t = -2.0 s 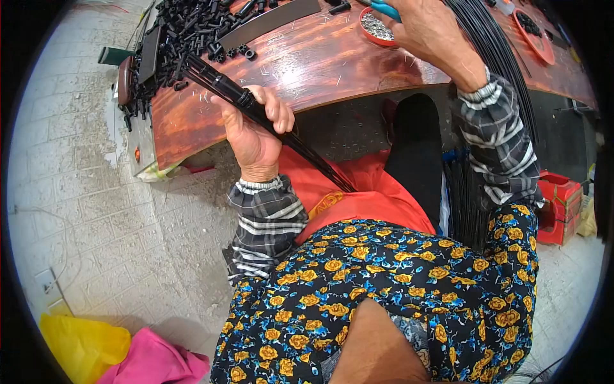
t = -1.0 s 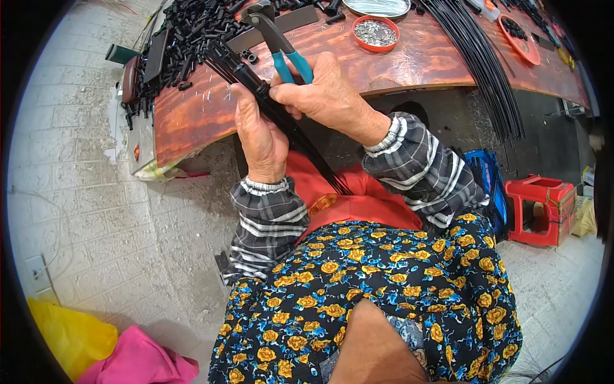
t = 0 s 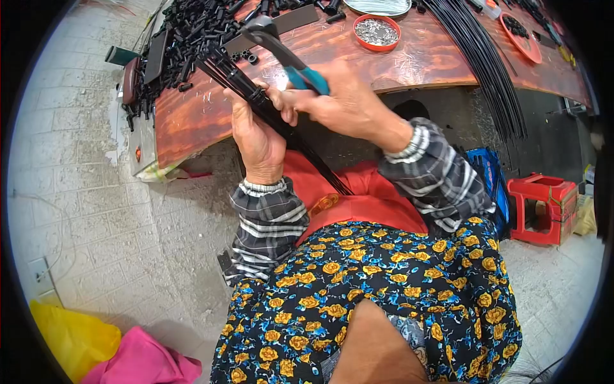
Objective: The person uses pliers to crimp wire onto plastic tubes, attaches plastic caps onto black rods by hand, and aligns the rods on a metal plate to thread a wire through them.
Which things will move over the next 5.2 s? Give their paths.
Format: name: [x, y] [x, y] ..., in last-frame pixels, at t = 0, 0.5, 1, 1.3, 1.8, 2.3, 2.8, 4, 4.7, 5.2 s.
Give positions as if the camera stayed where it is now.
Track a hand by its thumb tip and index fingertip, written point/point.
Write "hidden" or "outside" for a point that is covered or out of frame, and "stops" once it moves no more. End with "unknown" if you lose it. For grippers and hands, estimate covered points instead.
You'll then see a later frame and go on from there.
bundle of black umbrella ribs: [270, 111] [272, 117] [272, 116] [272, 117] [274, 120] [277, 119] stops
blue-handled pliers: [291, 62] [314, 87] [314, 87] [314, 91] [316, 91] [319, 82] [325, 69] [326, 84] [327, 99] [328, 97]
left hand: [222, 94]/[264, 84] [220, 98]/[275, 78] [220, 98]/[280, 75] [219, 98]/[283, 77] [223, 102]/[282, 77] [231, 100]/[285, 78] [236, 101]/[296, 73] [237, 99]/[295, 76] stops
right hand: [284, 101]/[286, 103] [364, 86]/[338, 61] [351, 81]/[354, 68] [343, 122]/[341, 79] [348, 106]/[330, 63] [350, 82]/[336, 56] [355, 52]/[348, 40] [372, 74]/[354, 59] [354, 120]/[357, 88] [353, 114]/[357, 86]

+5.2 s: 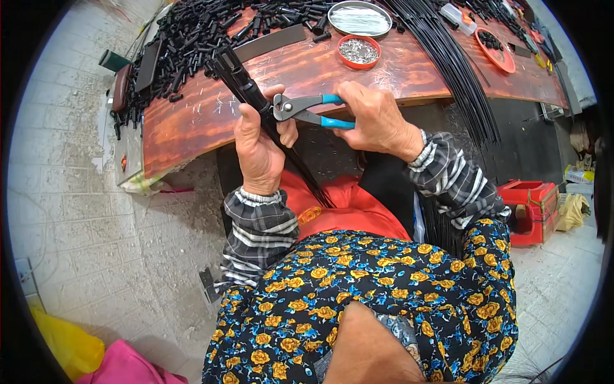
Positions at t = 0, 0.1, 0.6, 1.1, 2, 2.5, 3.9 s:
blue-handled pliers: [314, 109] [313, 109] [313, 107] [321, 103] [318, 100] [323, 98] [319, 104]
left hand: [234, 106]/[281, 90] [233, 107]/[280, 90] [232, 105]/[282, 90] [239, 107]/[290, 90] [237, 105]/[288, 87] [243, 103]/[293, 86] [235, 101]/[289, 83]
right hand: [336, 125]/[340, 99] [334, 124]/[340, 98] [334, 132]/[334, 94] [360, 119]/[353, 91] [353, 106]/[343, 88] [344, 107]/[347, 72] [353, 112]/[327, 85]

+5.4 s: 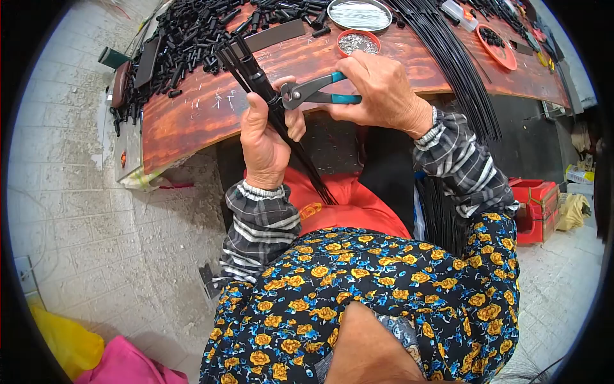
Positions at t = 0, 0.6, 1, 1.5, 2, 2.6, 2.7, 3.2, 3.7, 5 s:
right hand: [334, 100]/[341, 69] [343, 91]/[341, 73] [345, 79]/[335, 64] [341, 124]/[335, 97] [345, 97]/[341, 70] [343, 105]/[336, 87] [344, 102]/[336, 88] [347, 114]/[345, 97] [340, 94]/[344, 78] [348, 120]/[336, 86]

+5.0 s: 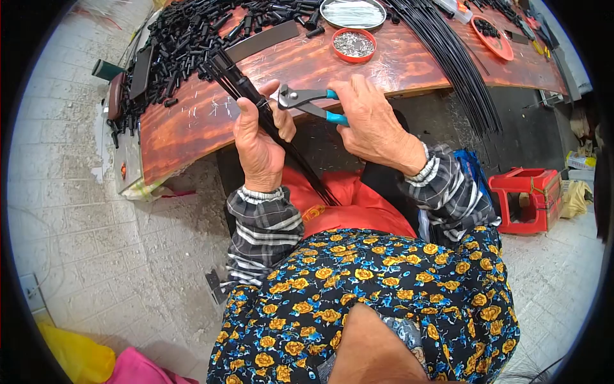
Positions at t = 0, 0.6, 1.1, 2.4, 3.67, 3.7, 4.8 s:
blue-handled pliers: [319, 104] [316, 104] [313, 109] [326, 76] stops
left hand: [233, 102]/[277, 86] [238, 101]/[284, 86] [236, 100]/[281, 85] [224, 103]/[252, 92] [220, 110]/[247, 96] [220, 111]/[247, 96] [225, 103]/[259, 93]
right hand: [348, 121]/[334, 87] [349, 112]/[329, 79] [329, 117]/[328, 96] [268, 112]/[271, 109] [271, 120]/[273, 111] [271, 120]/[272, 111] [273, 110]/[274, 104]

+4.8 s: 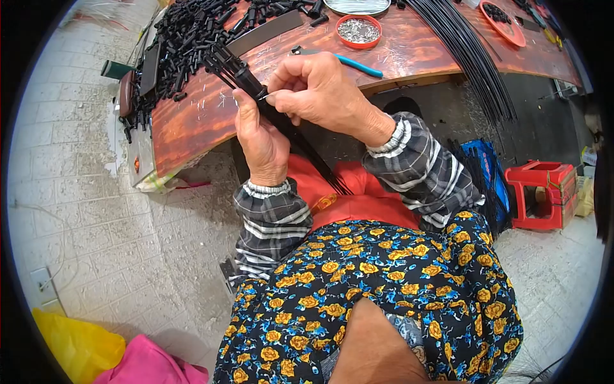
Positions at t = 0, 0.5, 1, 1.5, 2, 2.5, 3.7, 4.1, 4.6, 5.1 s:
bundle of black umbrella ribs: [276, 116] [278, 116] [279, 115] [279, 116] [278, 116] [279, 117] [277, 117] [275, 119] [270, 121] [257, 130]
blue-handled pliers: [333, 61] [333, 61] [333, 61] [333, 61] [333, 61] [333, 61] [333, 61] [333, 61] [333, 61] [319, 73]
left hand: [227, 95]/[261, 83] [228, 94]/[267, 89] [231, 92]/[265, 88] [232, 93]/[262, 85] [229, 95]/[262, 86] [236, 93]/[265, 87] [229, 99]/[268, 90] [225, 100]/[272, 89] [223, 107]/[268, 87] [211, 117]/[257, 87]
right hand: [274, 99]/[276, 93] [274, 99]/[275, 95] [277, 95]/[279, 92] [275, 93]/[278, 91] [275, 95]/[277, 93] [275, 97]/[277, 91] [276, 106]/[287, 104] [274, 106]/[287, 101] [282, 111]/[286, 87] [343, 89]/[336, 65]

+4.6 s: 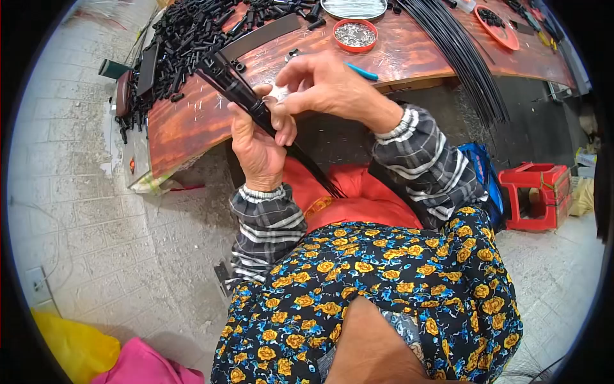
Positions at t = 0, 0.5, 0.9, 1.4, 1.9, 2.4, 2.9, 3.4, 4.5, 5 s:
bundle of black umbrella ribs: [268, 121] [255, 130] [261, 124] [266, 122] [266, 120] [267, 122] [266, 119] [266, 118] [292, 127] [290, 123]
blue-handled pliers: [341, 67] [317, 75] [310, 101] [303, 93] [304, 89] [304, 100] [303, 98] [304, 88] [356, 112] [341, 90]
left hand: [222, 106]/[266, 87] [210, 116]/[256, 87] [204, 111]/[273, 83] [208, 108]/[278, 84] [210, 107]/[280, 84] [212, 105]/[276, 84] [212, 104]/[275, 87] [214, 103]/[279, 87] [307, 129]/[291, 81] [314, 120]/[303, 87]
right hand: [280, 111]/[284, 89] [339, 92]/[333, 68] [343, 114]/[327, 93] [344, 87]/[315, 60] [341, 79]/[320, 55] [340, 94]/[339, 86] [332, 100]/[335, 87] [333, 77]/[337, 66] [390, 154]/[403, 147] [386, 97]/[361, 62]

